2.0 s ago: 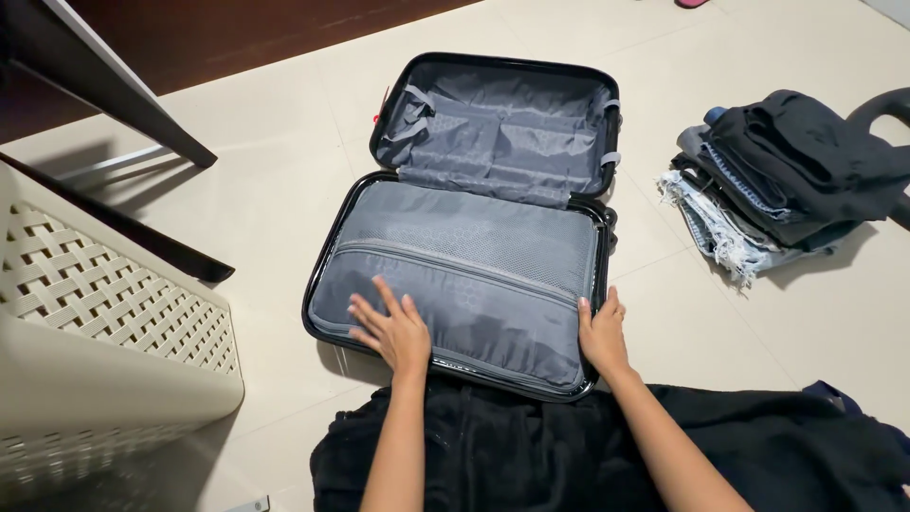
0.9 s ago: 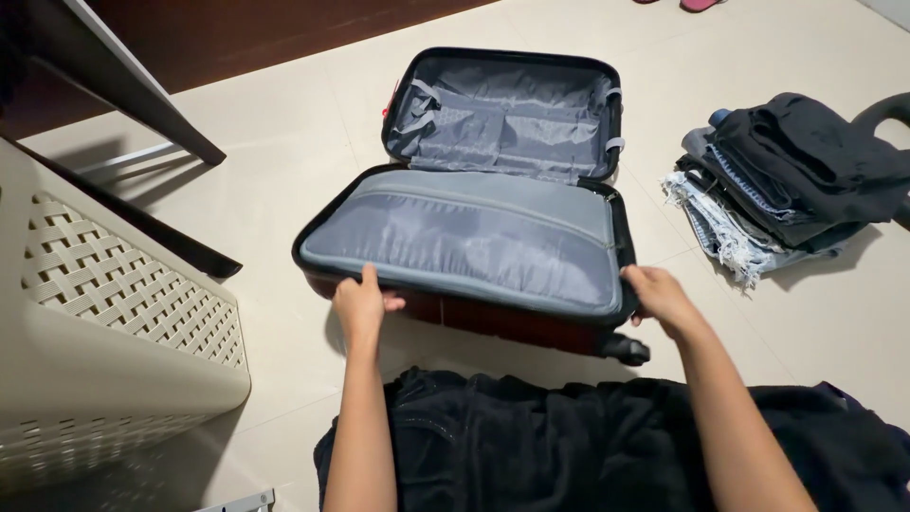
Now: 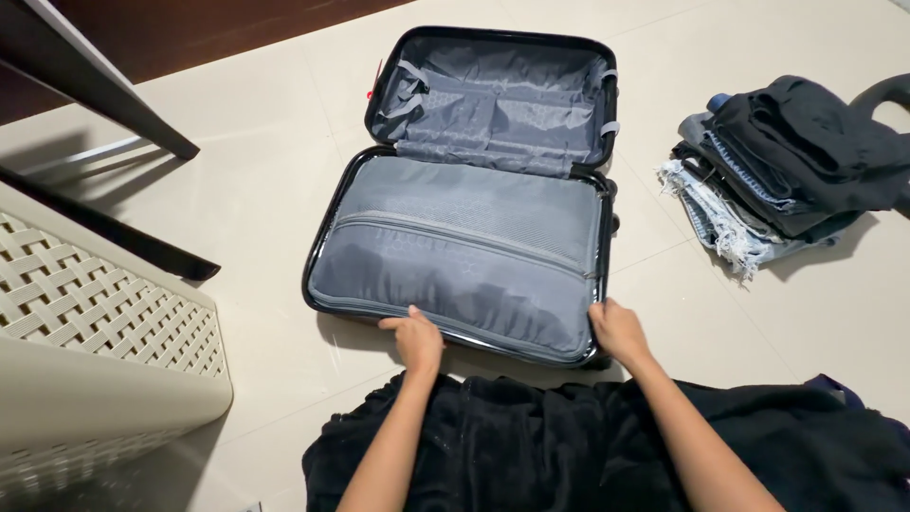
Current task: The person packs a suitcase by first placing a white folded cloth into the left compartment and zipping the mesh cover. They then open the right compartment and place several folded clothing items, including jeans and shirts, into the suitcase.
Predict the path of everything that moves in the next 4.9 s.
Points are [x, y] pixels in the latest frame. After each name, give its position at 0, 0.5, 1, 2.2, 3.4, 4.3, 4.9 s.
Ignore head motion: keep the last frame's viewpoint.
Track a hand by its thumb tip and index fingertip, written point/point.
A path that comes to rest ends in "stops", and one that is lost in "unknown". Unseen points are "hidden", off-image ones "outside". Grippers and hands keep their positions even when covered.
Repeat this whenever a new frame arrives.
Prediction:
open hard-shell suitcase with gray lining: [476, 192] [460, 183] [450, 174] [450, 215] [457, 252] [462, 237] [462, 237]
left hand: [416, 308]/[384, 323] [320, 262]/[286, 269] [470, 288]/[459, 276] [377, 346]/[366, 337] [577, 343]/[571, 336] [659, 326]/[657, 309] [654, 332]/[654, 317]
right hand: [596, 300]/[602, 311] [478, 331]/[480, 358] [457, 335]/[446, 333] [478, 314]/[487, 308] [581, 342]/[585, 329] [775, 193]/[821, 146] [776, 165]/[789, 133]

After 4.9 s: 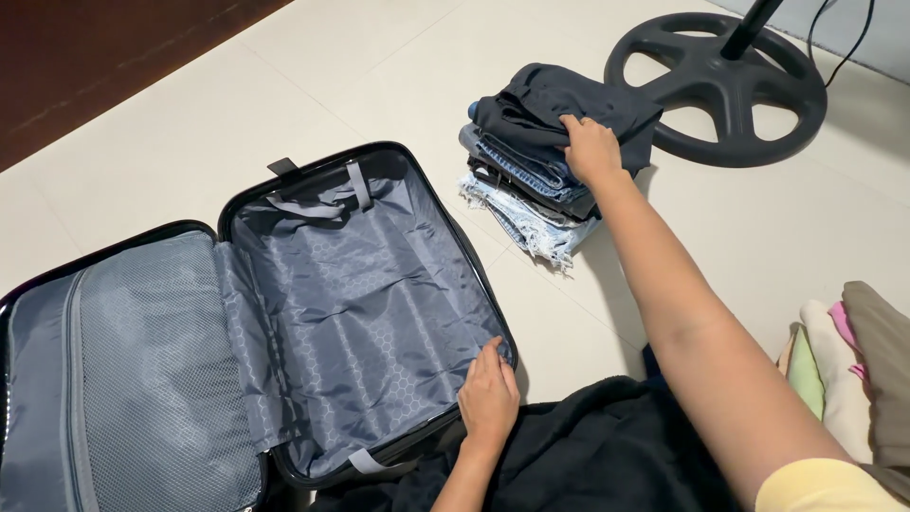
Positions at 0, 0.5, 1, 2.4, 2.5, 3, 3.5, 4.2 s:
folded black elastic-waist shorts: [569, 112] [562, 86] [471, 332] [399, 340] [404, 308] stops
folded blue jeans: [515, 159] [515, 159] [515, 159] [515, 159] [515, 159] [515, 159] [574, 116] [578, 116]
left hand: [502, 360]/[499, 344] [500, 357]/[495, 339] [442, 323]/[456, 317] [470, 347]/[441, 308] [521, 342]/[493, 300] [533, 324]/[516, 280] [532, 325]/[521, 280] [534, 326]/[524, 281]
right hand: [565, 151]/[565, 120] [602, 99]/[595, 79] [472, 381]/[454, 337] [506, 264]/[505, 259] [523, 237]/[523, 233] [571, 203]/[589, 136] [573, 178]/[584, 132] [591, 190]/[588, 133]

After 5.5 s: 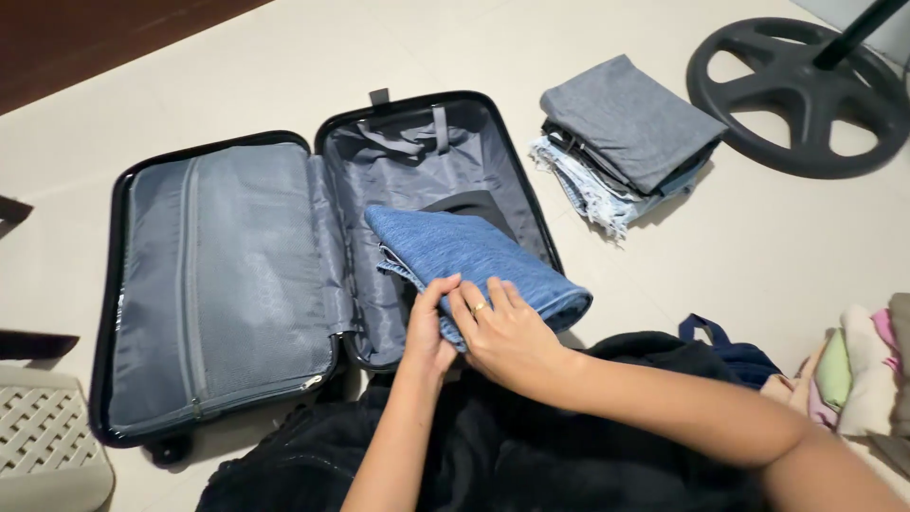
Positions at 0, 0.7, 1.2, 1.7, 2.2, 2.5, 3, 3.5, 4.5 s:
folded black elastic-waist shorts: [469, 209] [469, 209] [469, 209] [454, 282] [450, 280] [437, 269] [446, 242] [457, 253] [473, 247]
folded blue jeans: [476, 263] [445, 175] [452, 197] [450, 191] [455, 200] [453, 163] stops
left hand: [453, 276]/[465, 272] [400, 199]/[420, 192] [415, 213]/[412, 211] [404, 191]/[416, 198] [417, 219]/[394, 224] [424, 263]/[426, 288] [386, 258]/[387, 242] [391, 228]/[400, 248] [449, 276]/[412, 268]
right hand: [470, 343]/[454, 287] [532, 218]/[526, 204] [512, 245]/[522, 217] [499, 293]/[521, 287] [494, 291]/[482, 293] [490, 304]/[478, 292] [515, 274]/[497, 245] [523, 304]/[514, 256] [522, 298]/[538, 266]

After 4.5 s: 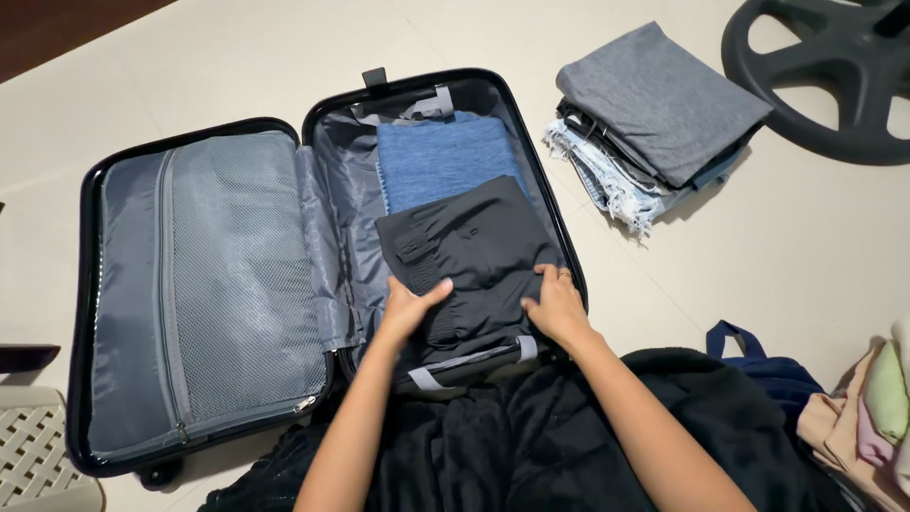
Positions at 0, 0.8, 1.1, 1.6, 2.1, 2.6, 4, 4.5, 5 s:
folded heather-gray garment: [661, 101] [661, 101] [661, 101] [661, 101] [658, 177] [661, 192] [661, 192] [656, 178] [651, 180]
stack of folded dark clothes and frayed denim: [636, 174] [636, 174] [636, 174] [633, 165] [651, 254] [674, 282] stops
left hand: [447, 285]/[408, 273] [593, 274]/[576, 230] [585, 276]/[575, 237] [578, 279]/[570, 241] [573, 265]/[563, 229] [574, 287]/[550, 252] [567, 286]/[544, 257] stops
right hand: [526, 305]/[543, 269] [604, 206]/[621, 197] [679, 169]/[692, 213] [628, 196]/[627, 205] [628, 282]/[633, 286] [703, 260]/[708, 264] [580, 243]/[614, 185] [617, 205]/[621, 185] [630, 189]/[642, 184]

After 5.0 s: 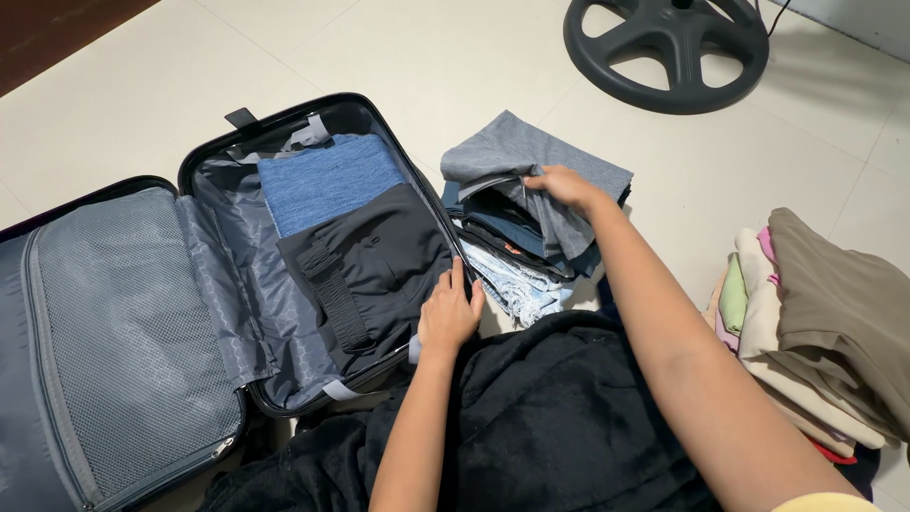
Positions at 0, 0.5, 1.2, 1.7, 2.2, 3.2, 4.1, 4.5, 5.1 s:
folded heather-gray garment: [535, 171] [533, 177] [528, 185] [364, 338] [322, 283] [332, 290] [356, 337] [375, 384] [390, 315]
left hand: [478, 283]/[454, 259] [478, 283]/[455, 259] [447, 279]/[458, 261] [314, 351]/[317, 313] [323, 355]/[283, 311] [304, 317]/[305, 308] [306, 346]/[257, 336] [334, 468]/[305, 381] [325, 318]/[311, 329]
right hand: [524, 182]/[538, 176] [500, 226]/[515, 186] [582, 133]/[566, 151] [428, 267]/[415, 253] [401, 307]/[423, 259] [409, 282]/[408, 267] [453, 384]/[403, 369] [472, 376]/[437, 367] [447, 279]/[471, 241]

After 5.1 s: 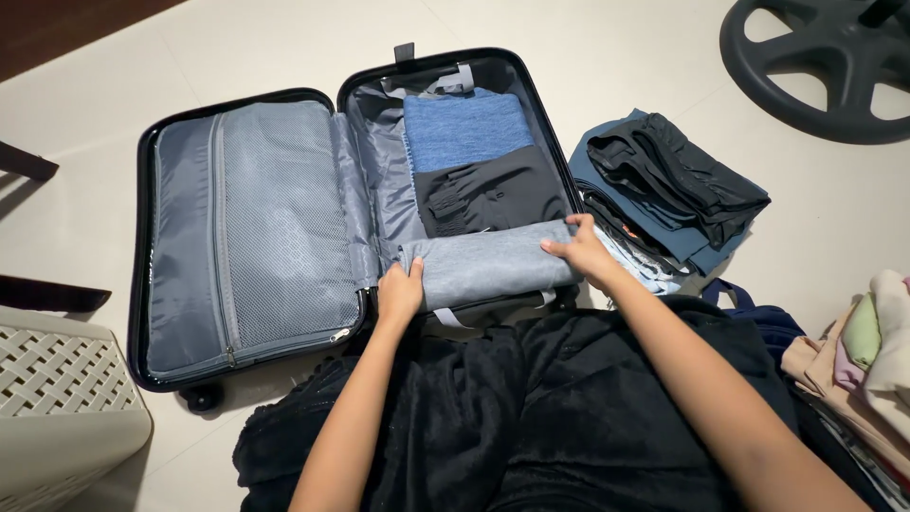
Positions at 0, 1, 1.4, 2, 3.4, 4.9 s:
folded heather-gray garment: [488, 263] [412, 255] [394, 231] [407, 235] [402, 227] [406, 238]
left hand: [419, 260]/[403, 268] [427, 254]/[427, 247] [374, 213]/[398, 213] [400, 209]/[376, 183] [441, 276]/[439, 245] [515, 305]/[524, 274]
right hand: [540, 246]/[567, 216] [431, 283]/[440, 253] [417, 267]/[418, 239] [432, 272]/[439, 232] [618, 229]/[629, 201] [692, 224]/[677, 221]

